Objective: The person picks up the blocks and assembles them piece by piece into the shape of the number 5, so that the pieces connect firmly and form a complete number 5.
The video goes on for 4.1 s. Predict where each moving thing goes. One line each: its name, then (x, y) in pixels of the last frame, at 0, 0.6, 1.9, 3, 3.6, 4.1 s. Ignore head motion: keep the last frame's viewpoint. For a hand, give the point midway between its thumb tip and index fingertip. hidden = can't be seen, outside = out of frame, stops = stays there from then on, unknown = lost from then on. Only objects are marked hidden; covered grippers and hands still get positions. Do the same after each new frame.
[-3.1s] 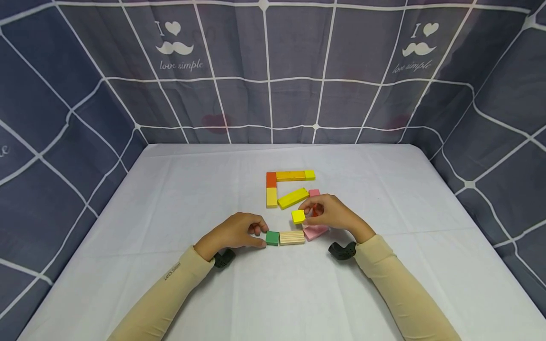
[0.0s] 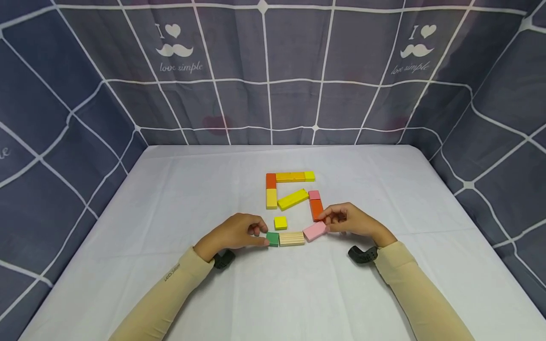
small yellow square block: (281, 223) (281, 223) (281, 223) (258, 224) (260, 231) (262, 231)
left hand: (263, 242) (263, 235) (276, 226) (251, 227) (254, 231) (256, 231)

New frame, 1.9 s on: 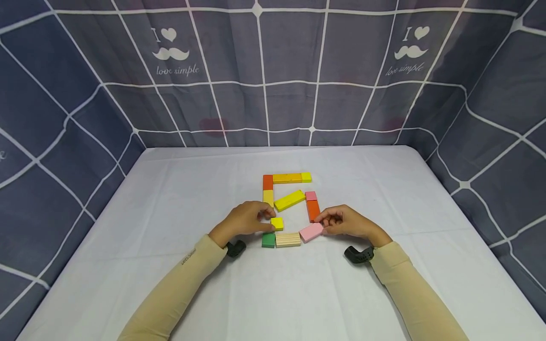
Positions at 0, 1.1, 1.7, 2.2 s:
small yellow square block: (277, 224) (254, 225) (256, 232) (258, 232)
left hand: (272, 227) (247, 228) (251, 232) (253, 232)

